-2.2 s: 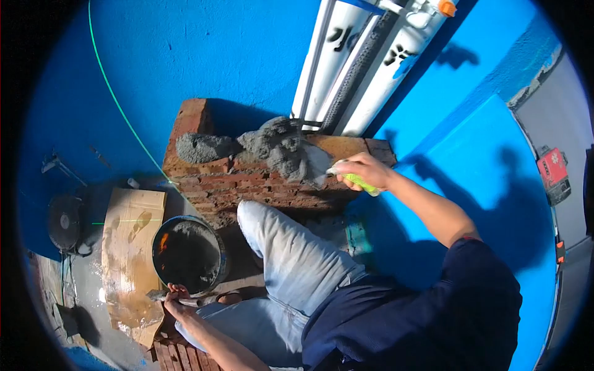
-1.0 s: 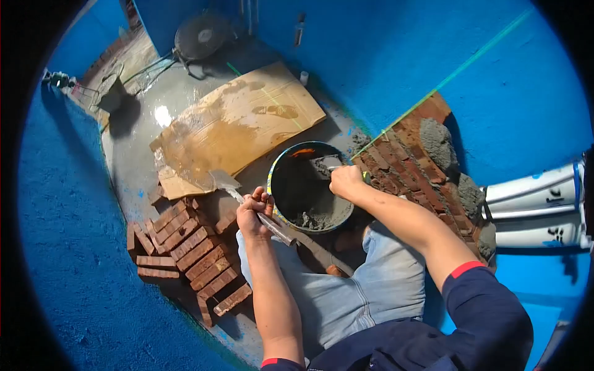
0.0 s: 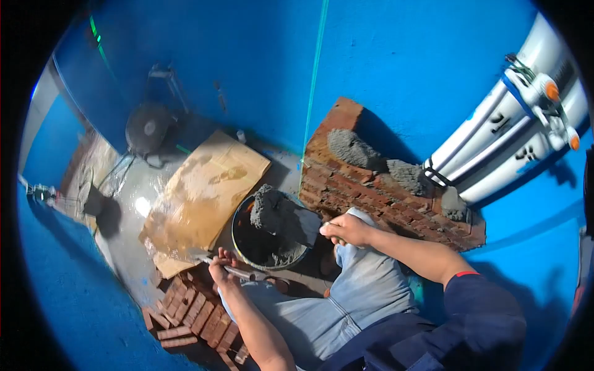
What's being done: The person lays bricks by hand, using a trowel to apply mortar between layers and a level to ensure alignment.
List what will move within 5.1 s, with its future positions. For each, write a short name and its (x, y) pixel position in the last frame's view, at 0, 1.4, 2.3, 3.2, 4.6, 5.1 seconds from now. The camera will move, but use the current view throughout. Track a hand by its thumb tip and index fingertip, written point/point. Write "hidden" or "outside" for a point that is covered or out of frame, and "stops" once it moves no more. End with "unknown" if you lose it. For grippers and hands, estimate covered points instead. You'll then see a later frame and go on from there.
trowel with yellow-green handle: (301, 224) (383, 104) (368, 112) (384, 136) (362, 138) (361, 83)
metal brick cleaver: (219, 264) (228, 247) (230, 246) (236, 245) (240, 242) (241, 244)
left hand: (223, 259)/(219, 254) (238, 250)/(231, 246) (241, 248)/(235, 243) (246, 246)/(238, 239) (251, 244)/(242, 238) (250, 245)/(242, 242)
right hand: (322, 229)/(331, 240) (401, 119)/(408, 113) (385, 139)/(392, 129) (401, 161)/(410, 156) (384, 130)/(395, 134) (383, 92)/(388, 86)

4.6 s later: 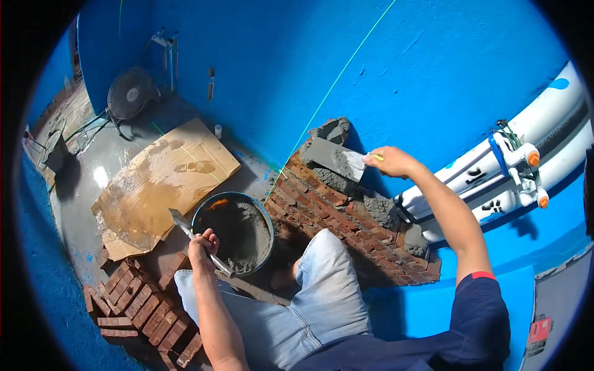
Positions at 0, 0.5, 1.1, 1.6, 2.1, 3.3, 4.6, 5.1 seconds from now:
trowel with yellow-green handle: (343, 160) (355, 108) (337, 138) (354, 134) (374, 184) (391, 200) (447, 260) (458, 243)
right hand: (367, 157)/(375, 164) (373, 122)/(380, 118) (366, 160)/(365, 145) (374, 159)/(379, 147) (396, 180)/(397, 183) (408, 197)/(410, 198) (458, 269)/(459, 264) (463, 268)/(466, 263)

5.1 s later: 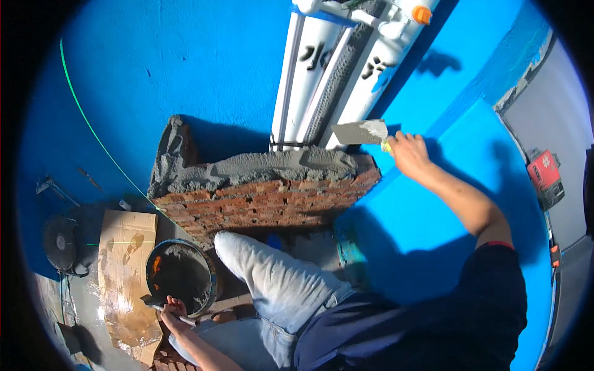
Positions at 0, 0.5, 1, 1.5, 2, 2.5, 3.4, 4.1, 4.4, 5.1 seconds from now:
trowel with yellow-green handle: (367, 134) (307, 144) (238, 149) (261, 166) (212, 201) (183, 220) (275, 211) (346, 203) (368, 194) (393, 179)
left hand: (170, 306)/(169, 301) (172, 310)/(168, 303) (175, 308)/(169, 305) (177, 307)/(170, 304) (178, 305)/(171, 304) (176, 318)/(170, 316) (177, 313)/(172, 311) (176, 316)/(174, 307) stops
right hand: (393, 154)/(393, 146) (343, 164)/(336, 152) (287, 171)/(273, 153) (290, 158)/(295, 161) (242, 214)/(239, 212) (210, 226)/(210, 229) (303, 231)/(301, 232) (369, 220)/(367, 216) (392, 211)/(390, 209) (407, 199)/(403, 200)

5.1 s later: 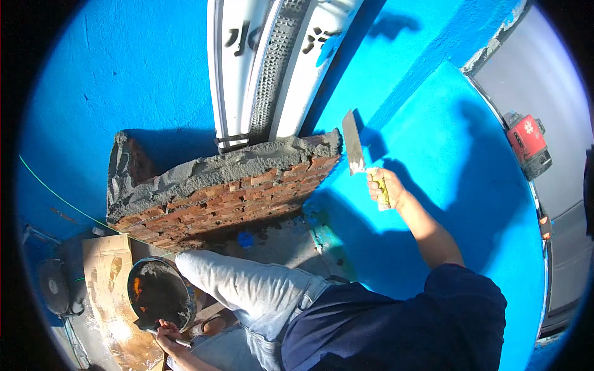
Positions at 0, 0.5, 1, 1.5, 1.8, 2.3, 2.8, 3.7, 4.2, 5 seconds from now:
trowel with yellow-green handle: (356, 156) (351, 151) (344, 162) (294, 144) (316, 135) (185, 171) (184, 168) (350, 145) (359, 127) (292, 193)
right hand: (375, 176)/(371, 178) (362, 158)/(362, 167) (362, 154)/(360, 164) (326, 150)/(323, 151) (345, 150)/(337, 140) (233, 190)/(224, 174) (201, 163)/(205, 154) (368, 150)/(366, 145) (376, 163)/(380, 151) (273, 229)/(278, 220)

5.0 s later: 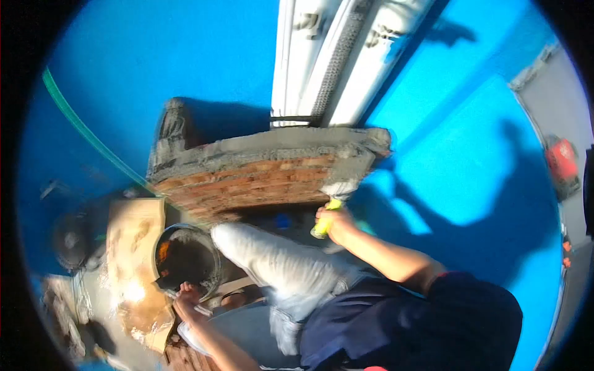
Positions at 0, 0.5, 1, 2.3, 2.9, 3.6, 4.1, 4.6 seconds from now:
trowel with yellow-green handle: (343, 180) (377, 125) (398, 121) (195, 84) (197, 95) (180, 83) (180, 121) (199, 122)
metal brick cleaver: (181, 301) (179, 298) (180, 294) (178, 295) (178, 292) (178, 291) (178, 294) (179, 286)
right hand: (319, 212)/(325, 204) (368, 174)/(375, 168) (397, 172)/(409, 161) (225, 100)/(224, 94) (225, 99)/(223, 88) (214, 84)/(207, 79) (225, 120)/(212, 110) (245, 131)/(227, 117)

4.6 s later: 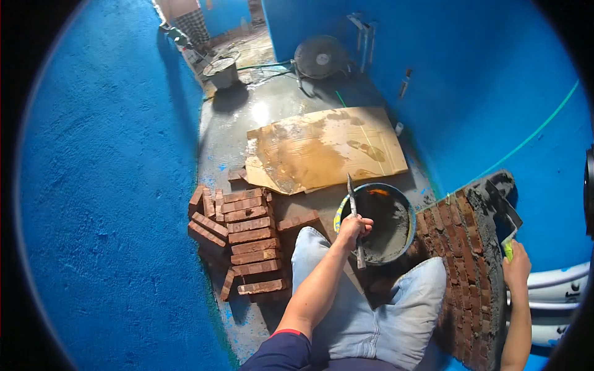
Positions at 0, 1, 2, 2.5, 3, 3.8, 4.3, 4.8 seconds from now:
trowel with yellow-green handle: (506, 213) (517, 194) (503, 223) (494, 222) (513, 257) (390, 233) (402, 242) (402, 242)
metal brick cleaver: (355, 219) (349, 217) (347, 216) (346, 217) (352, 216) (342, 229) (405, 255) (420, 259)
left hand: (361, 225)/(361, 220) (355, 225)/(356, 217) (351, 225)/(353, 217) (350, 224)/(352, 218) (354, 225)/(356, 219) (351, 236)/(347, 232) (359, 261)/(362, 258) (246, 279)/(250, 276)
right hand: (507, 258)/(514, 238) (520, 225)/(525, 215) (508, 258)/(510, 251) (515, 247)/(506, 244) (501, 299)/(514, 288) (397, 255)/(403, 247) (406, 294)/(408, 301) (411, 297)/(411, 299)

